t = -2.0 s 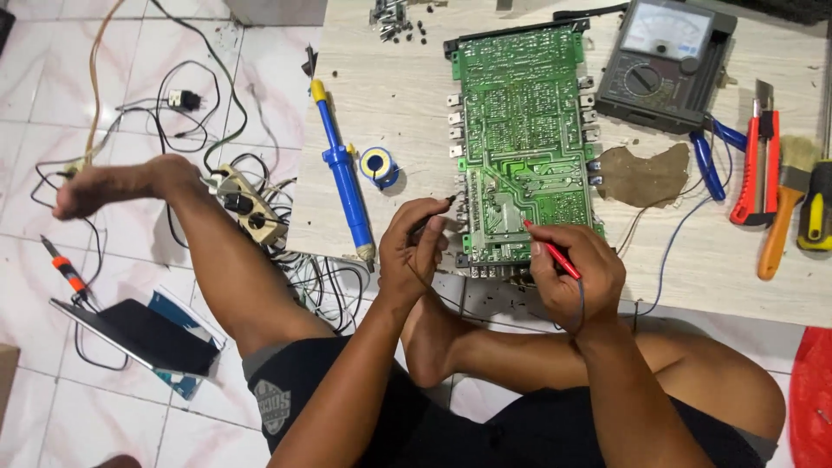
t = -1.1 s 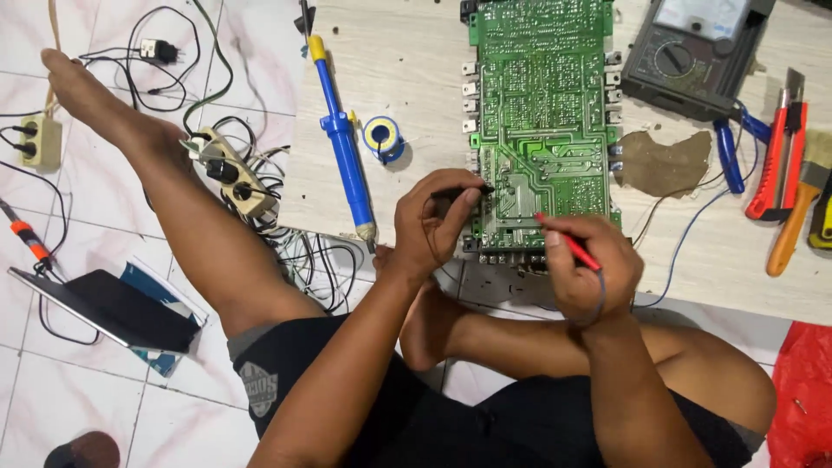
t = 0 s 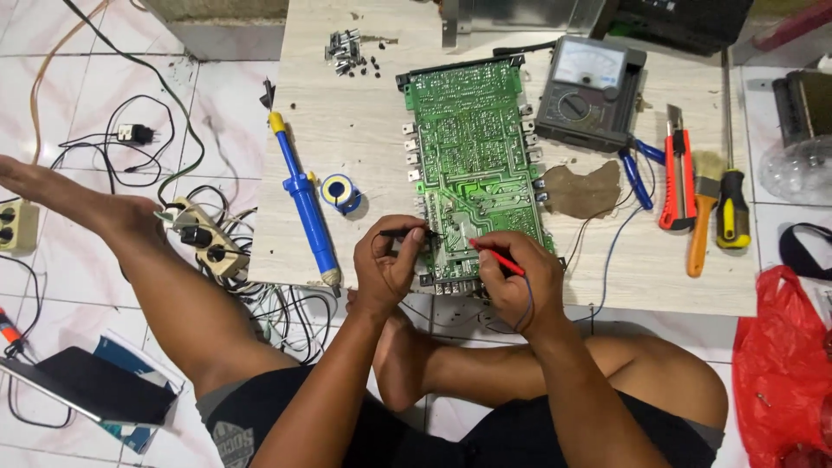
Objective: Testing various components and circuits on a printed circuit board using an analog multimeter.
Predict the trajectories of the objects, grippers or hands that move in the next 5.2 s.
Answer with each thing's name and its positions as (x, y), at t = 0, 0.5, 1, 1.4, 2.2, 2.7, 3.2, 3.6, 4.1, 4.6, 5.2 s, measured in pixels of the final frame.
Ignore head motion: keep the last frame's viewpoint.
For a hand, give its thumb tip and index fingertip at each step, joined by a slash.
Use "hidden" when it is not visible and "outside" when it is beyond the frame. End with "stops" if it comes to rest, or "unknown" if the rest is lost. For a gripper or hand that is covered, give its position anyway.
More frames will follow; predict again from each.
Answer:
red multimeter probe: (502, 260) hidden hidden hidden hidden hidden hidden hidden (532, 268) (514, 271) (504, 274)
black multimeter probe: (408, 233) (406, 212) (412, 204) (405, 205) (409, 203) (413, 204) (414, 203) (412, 202) (416, 225) (424, 240) (430, 245)
multimeter selector dial: (573, 108) (578, 99) (582, 90) hidden hidden (584, 87) (585, 93) (587, 99) (589, 107) stops
left hand: (422, 231)/(425, 226) (419, 214)/(422, 205) (423, 209)/(427, 197) (416, 207)/(420, 201) (417, 206)/(420, 196) (421, 205)/(426, 194) (422, 204)/(427, 193) (421, 204)/(428, 193) (431, 226)/(430, 219) (443, 239)/(439, 238) (443, 241)/(442, 240)
right hand: (483, 254)/(477, 245) (605, 101)/(602, 91) (582, 84)/(599, 92) (585, 73)/(598, 72) (592, 75)/(595, 81) (610, 66)/(610, 84) (597, 81)/(604, 80) (598, 72)/(610, 66) (599, 245)/(522, 250) (497, 266)/(491, 260) (488, 269)/(482, 265)

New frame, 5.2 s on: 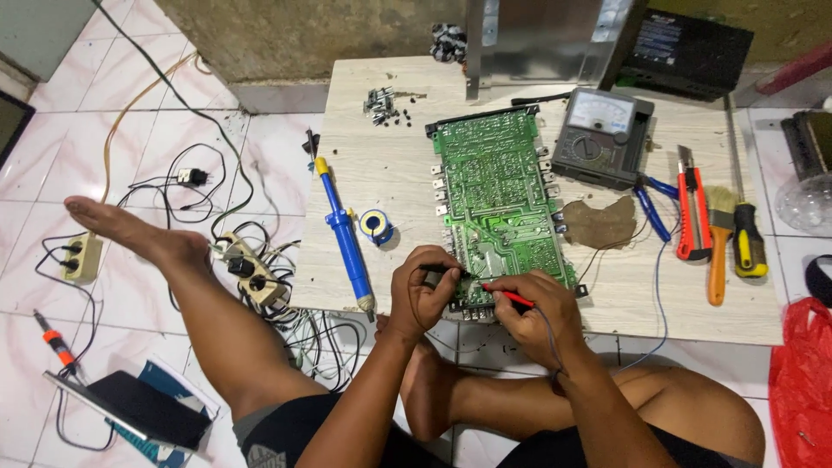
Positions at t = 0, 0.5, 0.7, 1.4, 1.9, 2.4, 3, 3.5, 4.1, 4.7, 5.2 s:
red multimeter probe: (514, 298) (515, 297) (515, 298) (515, 296) (515, 295) (515, 294) (512, 290) (507, 282) (511, 286) stops

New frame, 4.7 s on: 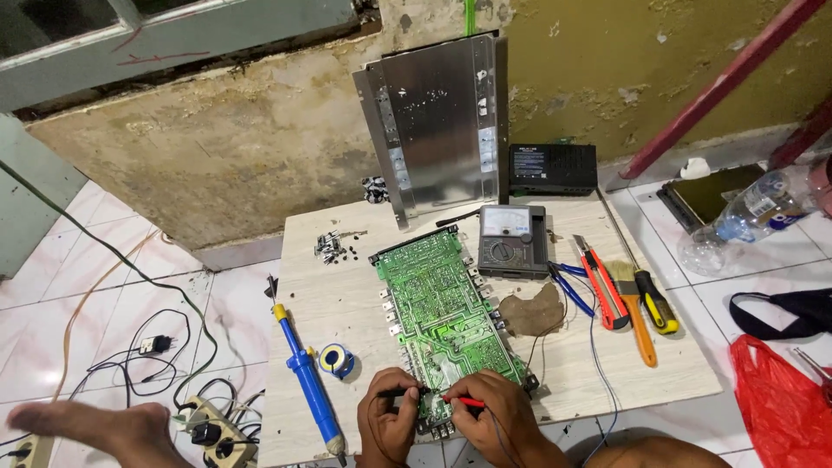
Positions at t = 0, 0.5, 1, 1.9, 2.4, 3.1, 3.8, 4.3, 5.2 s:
red multimeter probe: (468, 402) (471, 404) (470, 406) (468, 408) (469, 408) (469, 408) (467, 412) (467, 412) (485, 402)

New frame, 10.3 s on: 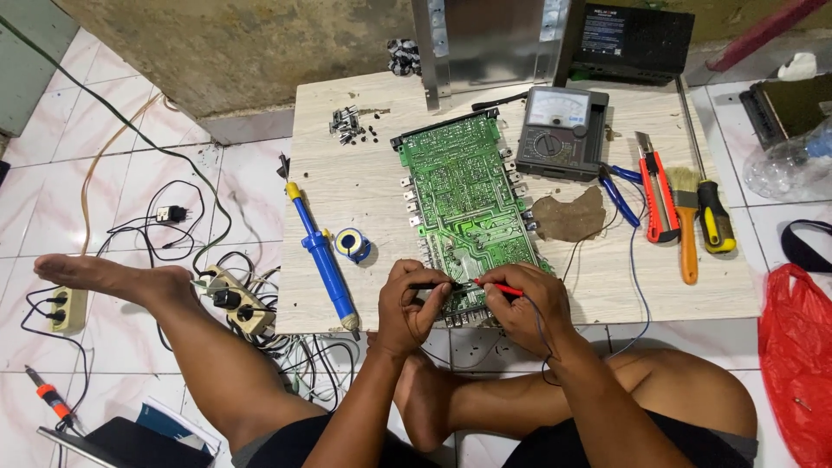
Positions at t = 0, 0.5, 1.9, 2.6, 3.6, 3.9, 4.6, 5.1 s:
red multimeter probe: (503, 289) (502, 288) (522, 276) (538, 265) (509, 281) (504, 281) (519, 279) (519, 280)
black multimeter probe: (433, 286) (433, 286) (432, 277) (425, 268) (439, 282) stops
left hand: (447, 284)/(446, 279) (448, 286)/(446, 281) (440, 280)/(444, 268) (426, 275)/(436, 258) (450, 288)/(455, 277) stops
right hand: (486, 278)/(496, 282) (488, 270)/(514, 304) (502, 272)/(499, 269) (522, 258)/(520, 254) (491, 277)/(490, 273) (485, 276)/(487, 271) (502, 271)/(500, 271) (503, 273)/(500, 275)

